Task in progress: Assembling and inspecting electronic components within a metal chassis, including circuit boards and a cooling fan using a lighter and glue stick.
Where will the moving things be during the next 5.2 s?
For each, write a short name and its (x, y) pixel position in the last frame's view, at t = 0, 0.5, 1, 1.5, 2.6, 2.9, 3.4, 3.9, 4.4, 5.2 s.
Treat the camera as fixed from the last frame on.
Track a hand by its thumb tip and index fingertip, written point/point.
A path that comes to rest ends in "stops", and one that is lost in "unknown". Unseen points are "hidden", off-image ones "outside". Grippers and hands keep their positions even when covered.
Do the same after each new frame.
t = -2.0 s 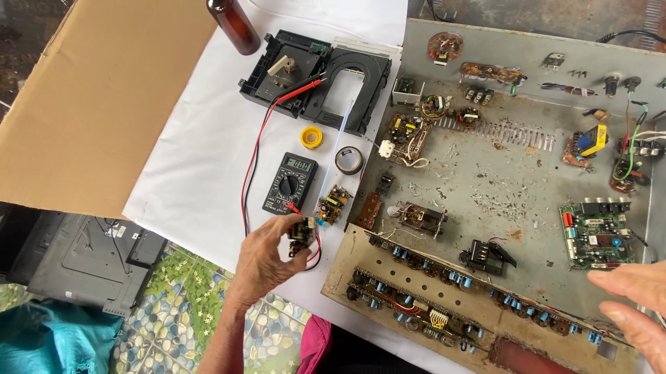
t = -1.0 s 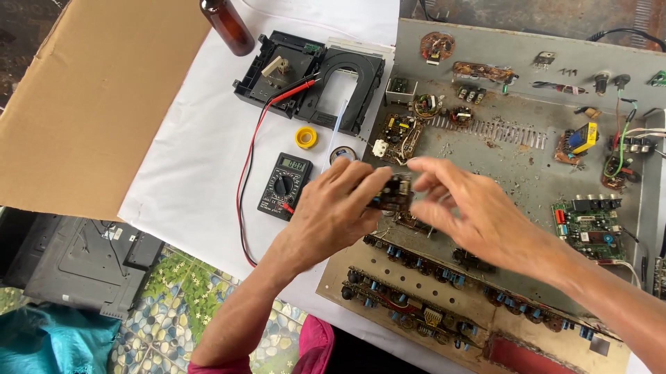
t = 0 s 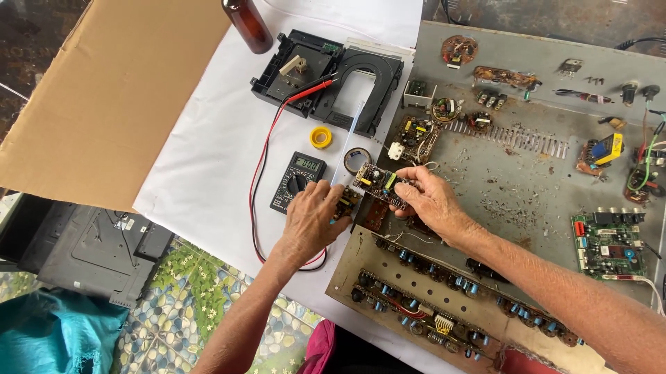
small circuit board with yellow components: (344, 204) (339, 198) (295, 199) (281, 220) (311, 224) (360, 220) (459, 229) (477, 226) (486, 222) (491, 233)
blue lighter: (327, 221) (327, 221) (327, 221) (323, 225) (424, 181) (518, 192) (515, 206) (508, 207) (504, 206) (510, 215)
left hand: (345, 222)/(341, 191) (335, 216)/(328, 194) (288, 214)/(295, 180) (280, 231)/(292, 195) (322, 237)/(327, 201) (372, 239)/(377, 197) (468, 245)/(478, 222) (485, 241)/(502, 213) (487, 232)/(506, 212) (484, 250)/(507, 217)
right hand: (398, 186)/(400, 176) (394, 204)/(393, 183) (342, 210)/(341, 208) (328, 208)/(324, 207) (420, 183)/(424, 159) (534, 190)/(528, 174) (530, 221)/(534, 205) (511, 227)/(524, 216) (509, 241)/(509, 223) (492, 246)/(505, 240)

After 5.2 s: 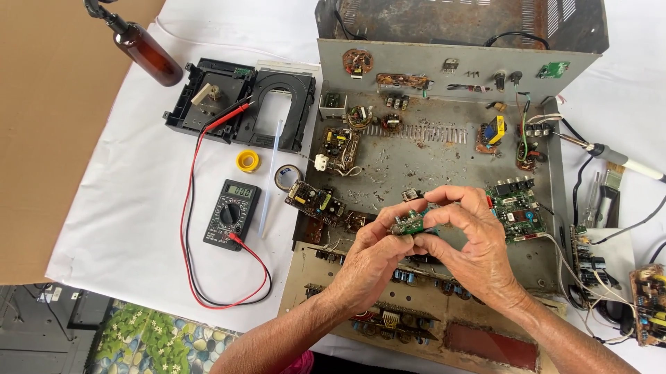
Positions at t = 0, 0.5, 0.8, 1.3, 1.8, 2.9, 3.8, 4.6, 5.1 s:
small circuit board with yellow components: (410, 223) (443, 196) (391, 179) (380, 180) stops
blue lighter: (419, 205) (361, 211) (342, 227) (385, 233) (414, 218) (559, 211) (479, 200) (427, 205) (381, 187)
long translucent glue stick: (271, 179) (271, 179) (271, 179) (271, 179) (271, 179) (271, 169) (313, 171) (426, 230) (565, 169)
left hand: (409, 240)/(423, 206) (353, 225)/(357, 207) (338, 230)/(320, 201) (382, 237)/(375, 199) (402, 225)/(398, 183) (273, 158)/(266, 152) (308, 146)/(316, 141) (411, 187)/(423, 189) (382, 179)/(387, 171)
right hand: (417, 234)/(426, 227) (449, 200)/(457, 196) (408, 179)/(409, 182) (395, 186)/(391, 178) (412, 208)/(397, 217) (560, 213)/(541, 193) (484, 213)/(466, 180) (425, 218)/(437, 186) (548, 170)/(543, 156)

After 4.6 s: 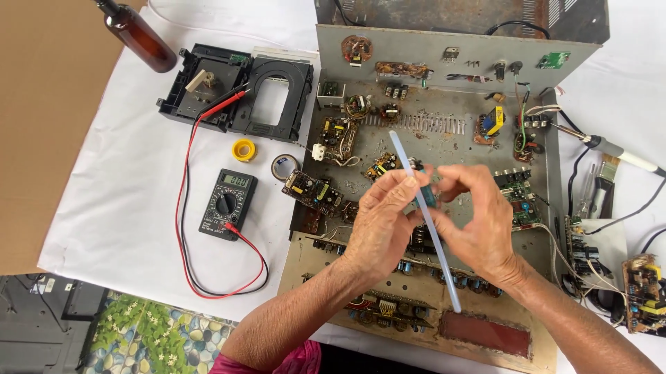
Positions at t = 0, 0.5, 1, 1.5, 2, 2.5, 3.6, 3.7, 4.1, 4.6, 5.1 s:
small circuit board with yellow components: (385, 165) (385, 165) (385, 165) (377, 172) (378, 169) (382, 166) (406, 151) stops
blue lighter: (427, 194) (382, 175) (341, 153) (279, 173) (289, 177) (295, 178) (368, 154) (368, 151) (360, 147) (372, 155) (364, 148)
long translucent glue stick: (426, 219) (567, 158) (572, 117) (408, 161) (408, 154) (415, 160) (495, 72) (515, 70) (484, 98) stops
left hand: (411, 176)/(423, 178) (383, 168)/(387, 159) (341, 146)/(341, 133) (278, 169)/(277, 153) (286, 176)/(288, 160) (296, 176)/(297, 159) (372, 158)/(384, 153) (371, 156)/(384, 154) (365, 144)/(376, 160) (373, 136)/(376, 169) (382, 141)/(381, 163)
right hand: (424, 207)/(437, 176) (550, 160)/(545, 146) (545, 116)/(516, 135) (378, 171)/(384, 158) (379, 168)/(388, 158) (371, 179)/(391, 156) (509, 61)/(470, 70) (525, 62)/(475, 76) (489, 78)/(482, 97) (479, 88)/(468, 95) (465, 92)/(455, 99)

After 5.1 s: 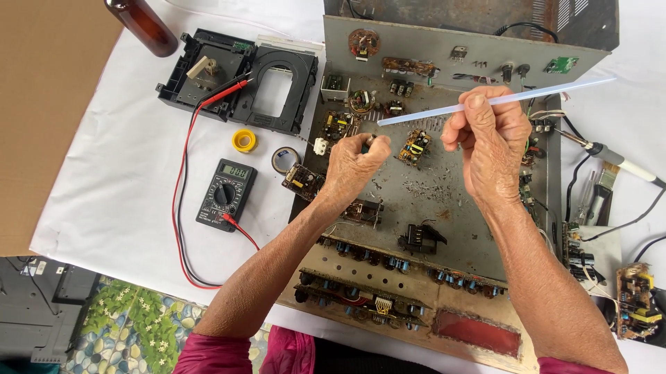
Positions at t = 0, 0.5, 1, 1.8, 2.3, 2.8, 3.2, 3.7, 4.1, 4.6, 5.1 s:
small circuit board with yellow components: (415, 146) (415, 146) (415, 146) (415, 146) (415, 146) (415, 146) (415, 146) (415, 146) (426, 148) (406, 132) (384, 115)
blue lighter: (368, 144) (368, 143) (367, 143) (367, 143) (339, 142) (347, 151) (344, 142) (383, 134) (380, 132) (375, 129) (371, 126)
long translucent glue stick: (495, 101) (493, 101) (490, 103) (491, 100) (448, 116) (426, 122) (425, 124) (442, 117) (501, 89) (536, 89) (487, 100)
left hand: (387, 138)/(384, 160) (387, 138)/(382, 154) (387, 139)/(380, 150) (387, 140)/(376, 142) (351, 145)/(351, 135) (352, 157)/(348, 146) (348, 146)/(345, 138) (383, 137)/(386, 133) (407, 158)/(413, 149) (407, 162)/(423, 144) (366, 136)/(363, 119)
right hand: (475, 93)/(464, 100) (468, 94)/(459, 102) (463, 95)/(455, 103) (463, 94)/(454, 101) (420, 118)/(415, 121) (402, 128)/(402, 129) (401, 126)/(400, 129) (405, 121)/(405, 125) (472, 81)/(462, 86) (506, 79)/(494, 83) (446, 99)/(441, 107)

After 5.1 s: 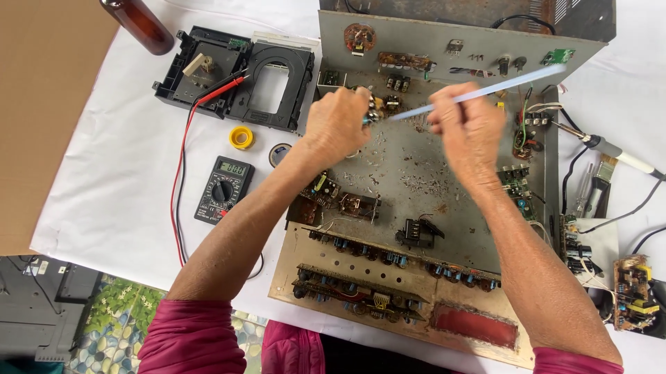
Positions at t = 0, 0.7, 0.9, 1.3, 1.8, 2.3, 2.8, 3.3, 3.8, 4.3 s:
small circuit board with yellow components: (375, 109) (373, 116) (372, 116) (373, 120) (378, 127) (378, 135) stops
blue lighter: (365, 122) (362, 125) (361, 125) (363, 128) (373, 134) hidden hidden hidden hidden (372, 138)
long translucent glue stick: (479, 92) (419, 120) (423, 119) (429, 115) (486, 91) (479, 95) (484, 94) (502, 90) (519, 89) (508, 91)
left hand: (361, 131)/(358, 114) (364, 137)/(361, 118) (363, 138)/(360, 118) (364, 141)/(359, 121) (372, 146)/(368, 125) (375, 152)/(372, 124) (375, 153)/(369, 120) (375, 152)/(370, 125) (374, 152)/(368, 138) (374, 151)/(369, 132)
right hand: (438, 92)/(434, 100) (395, 124)/(394, 128) (397, 121)/(396, 124) (399, 116)/(399, 121) (454, 84)/(447, 92) (444, 88)/(440, 96) (449, 87)/(443, 95) (466, 80)/(457, 87) (486, 80)/(473, 84) (477, 82)/(465, 83)

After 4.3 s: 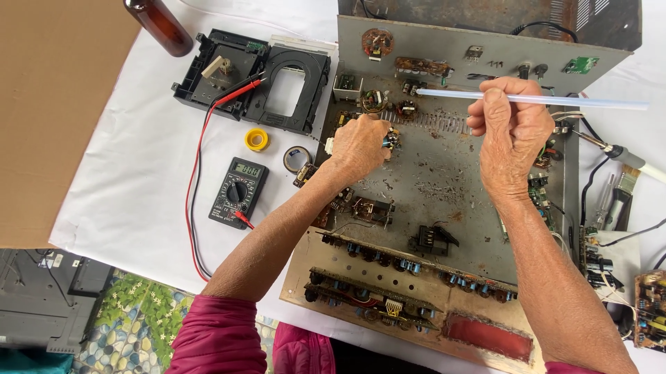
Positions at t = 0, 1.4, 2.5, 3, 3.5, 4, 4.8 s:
blue lighter: (386, 142) hidden (355, 117) (351, 128) (360, 143) stops
long translucent glue stick: (532, 99) (491, 115) (490, 115) (462, 125) (462, 125) (454, 129) (464, 127)
left hand: (388, 155)/(384, 136) (386, 155)/(384, 141) (363, 125)/(357, 115) (353, 133)/(351, 121) (365, 151)/(365, 137) stops
right hand: (499, 89)/(486, 90) (453, 105)/(450, 107) (452, 107)/(449, 109) (432, 117)/(431, 115) (431, 119)/(428, 117) (426, 124)/(424, 122) (435, 118)/(432, 117)

